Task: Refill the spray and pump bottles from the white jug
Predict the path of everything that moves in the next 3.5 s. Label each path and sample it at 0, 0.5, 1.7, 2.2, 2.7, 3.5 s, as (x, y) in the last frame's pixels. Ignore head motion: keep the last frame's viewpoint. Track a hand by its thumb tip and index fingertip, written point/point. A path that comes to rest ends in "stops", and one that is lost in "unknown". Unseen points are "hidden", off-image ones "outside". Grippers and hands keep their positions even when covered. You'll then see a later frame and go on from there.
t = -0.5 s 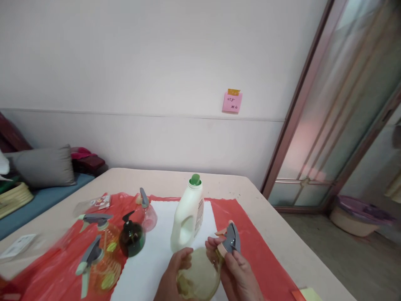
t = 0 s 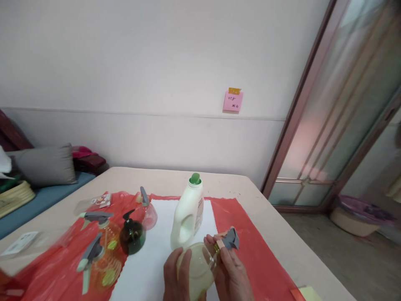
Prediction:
translucent yellow spray bottle: (196, 270) (198, 269) hidden (212, 273) (169, 270) (145, 262)
grey trigger spray head with tube: (229, 239) (231, 247) (227, 239) (238, 235) (175, 242) (145, 237)
right hand: (222, 243)/(216, 238) (222, 243)/(216, 243) (221, 243)/(217, 243) (236, 246)/(225, 239) unknown

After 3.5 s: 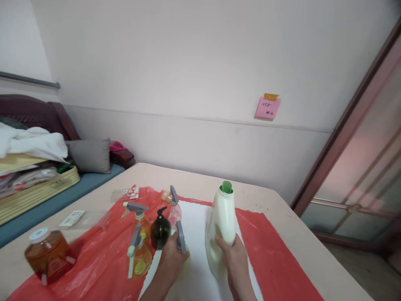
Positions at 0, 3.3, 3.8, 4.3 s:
translucent yellow spray bottle: (180, 262) (171, 262) stops
grey trigger spray head with tube: (180, 237) (168, 237) stops
white jug with green spout: (222, 228) (242, 244) stops
left hand: (185, 253)/(187, 242) (177, 263)/(162, 242) outside outside

